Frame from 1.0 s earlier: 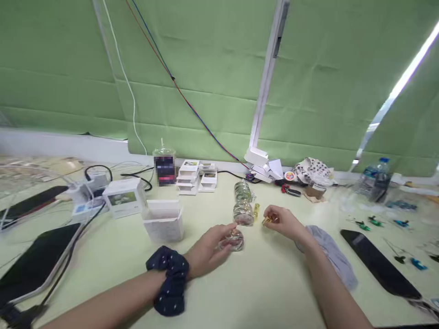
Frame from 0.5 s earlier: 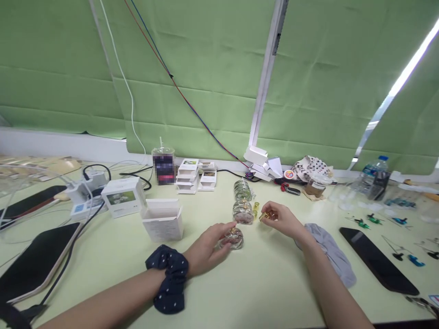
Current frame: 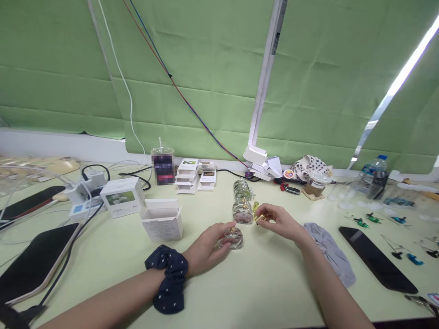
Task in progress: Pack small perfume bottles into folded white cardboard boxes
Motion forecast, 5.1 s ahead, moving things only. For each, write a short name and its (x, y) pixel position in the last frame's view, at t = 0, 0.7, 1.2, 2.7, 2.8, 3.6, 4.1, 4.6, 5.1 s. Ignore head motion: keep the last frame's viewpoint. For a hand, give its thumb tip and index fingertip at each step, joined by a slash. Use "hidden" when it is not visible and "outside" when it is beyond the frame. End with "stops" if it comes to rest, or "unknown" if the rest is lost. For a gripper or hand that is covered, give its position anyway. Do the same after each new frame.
gold spray cap: (262, 218) (243, 224) (241, 224) (242, 223) (245, 219) (231, 222) (232, 227) stops
left hand: (227, 245)/(235, 224) (228, 246)/(236, 223) (228, 246)/(235, 224) (228, 244)/(232, 225) (227, 244)/(231, 223) (230, 248)/(227, 241) stops
right hand: (259, 221)/(256, 219) (235, 228)/(232, 225) (234, 228)/(232, 227) (235, 227)/(233, 222) (238, 224)/(236, 220) (234, 224)/(230, 219) (232, 228)/(228, 224) stops

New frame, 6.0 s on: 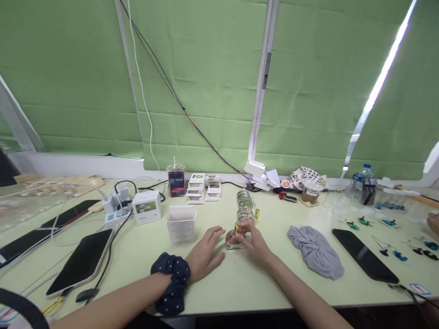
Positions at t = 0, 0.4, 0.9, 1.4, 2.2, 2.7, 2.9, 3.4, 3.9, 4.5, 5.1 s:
round glass perfume bottle: (234, 239) (234, 240) (233, 240) (232, 240) (234, 243) (238, 229) (224, 205) (196, 213) (198, 219) (196, 222) hidden
gold spray cap: (238, 228) (238, 229) (237, 230) (237, 230) (239, 232) (247, 215) (238, 193) (204, 202) (205, 207) (204, 213) hidden
white box with red picture: (182, 227) (182, 227) (185, 219) (191, 228) (202, 237) (200, 241) (201, 243) (198, 246) (196, 244) (195, 245) (194, 247)
left hand: (220, 253)/(227, 233) (201, 224)/(199, 210) (193, 221)/(192, 219) (186, 223)/(189, 223) (200, 229)/(200, 224) (198, 230)/(203, 230) (200, 231)/(202, 232) (197, 233)/(200, 235) (194, 231)/(190, 228) (193, 232)/(193, 220) (190, 234)/(196, 232)
right hand: (237, 234)/(237, 227) (235, 241)/(237, 226) (231, 245)/(236, 226) (237, 243)/(236, 226) (238, 245)/(239, 228) (241, 230)/(245, 208) (227, 209)/(234, 189) (201, 218)/(200, 202) (204, 222)/(199, 206) (204, 225)/(197, 214) (205, 225)/(199, 225)

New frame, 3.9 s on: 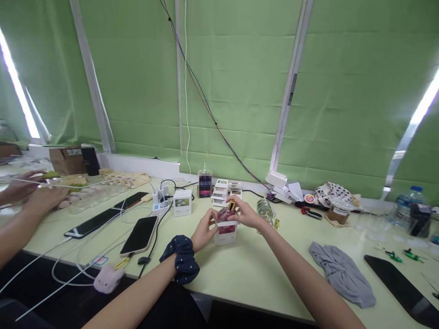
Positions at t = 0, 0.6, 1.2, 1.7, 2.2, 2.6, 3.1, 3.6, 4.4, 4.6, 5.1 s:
white box with red picture: (226, 232) (224, 234) (220, 240) (221, 242) (224, 236) (225, 231) (226, 227) (229, 227) (231, 227) stops
left hand: (221, 225)/(219, 221) (220, 225)/(221, 215) (218, 227)/(222, 225) (219, 226)/(219, 217) (219, 224)/(213, 219) (219, 224)/(218, 216) (220, 221)/(221, 222) (220, 221)/(223, 221) (222, 220)/(225, 217) stops
right hand: (229, 219)/(226, 204) (229, 221)/(225, 211) (230, 222)/(225, 220) (228, 220)/(223, 223) (234, 217)/(235, 217) (234, 218)/(231, 217) (239, 217)/(237, 217) (238, 219)/(233, 223) (235, 218)/(234, 218) stops

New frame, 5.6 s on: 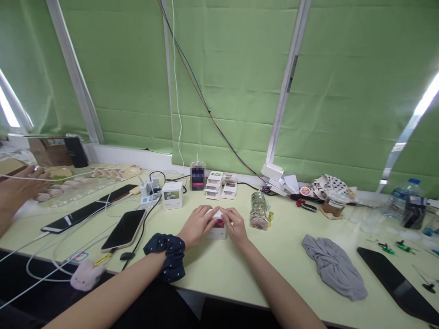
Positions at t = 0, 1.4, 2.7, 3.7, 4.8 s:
white box with red picture: (217, 226) (177, 211) (170, 204) (172, 200) (171, 198)
left hand: (216, 219)/(221, 208) (177, 215)/(170, 214) (167, 215)/(164, 209) (171, 212)/(165, 206) (204, 222)/(206, 212)
right hand: (223, 215)/(218, 209) (183, 218)/(186, 213) (178, 215)/(180, 215) (181, 211)/(183, 210) (226, 207)/(223, 203)

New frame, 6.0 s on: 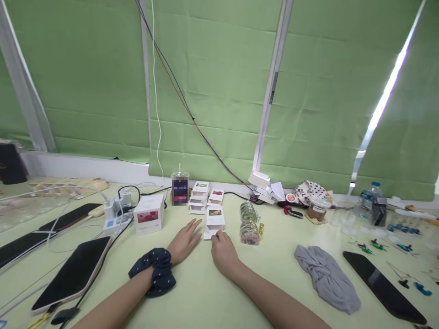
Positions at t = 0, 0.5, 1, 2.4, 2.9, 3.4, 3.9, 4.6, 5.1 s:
white box with yellow picture: (215, 219) (210, 236) stops
left hand: (200, 234)/(201, 221) (203, 255)/(207, 233) (202, 257)/(207, 234) (201, 270)/(208, 236) (202, 266)/(207, 236) (203, 255)/(208, 235) (204, 253)/(207, 236) (204, 252)/(208, 237) (204, 249)/(207, 239)
right hand: (217, 242)/(212, 240) (217, 260)/(208, 257) (219, 249)/(213, 245) (220, 255)/(218, 255) (216, 265)/(217, 256) (218, 256)/(216, 253) (218, 253)/(217, 255) (218, 252)/(216, 248) (218, 248)/(215, 249)

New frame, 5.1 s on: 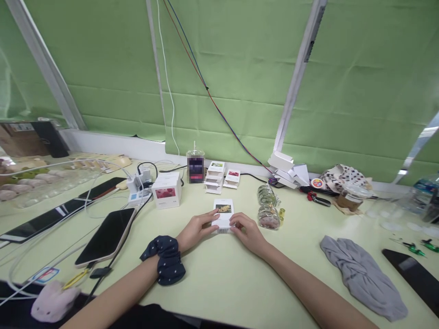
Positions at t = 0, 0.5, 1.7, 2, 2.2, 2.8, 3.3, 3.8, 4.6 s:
folded white cardboard insert: (300, 175) (300, 175) (300, 175) (300, 175) (300, 175) (300, 175) (300, 175) (294, 179) (270, 194)
left hand: (218, 227)/(221, 217) (216, 222)/(219, 216) (217, 228)/(220, 203) (219, 241)/(222, 206) (221, 242)/(225, 216) (218, 228)/(221, 215) (217, 227)/(220, 215) (217, 226)/(220, 210) (203, 216)/(199, 204)
right hand: (233, 227)/(230, 228) (234, 221)/(237, 215) (229, 236)/(243, 203) (231, 235)/(235, 211) (229, 241)/(223, 222) (269, 199)/(267, 193) (295, 179)/(302, 178) unknown

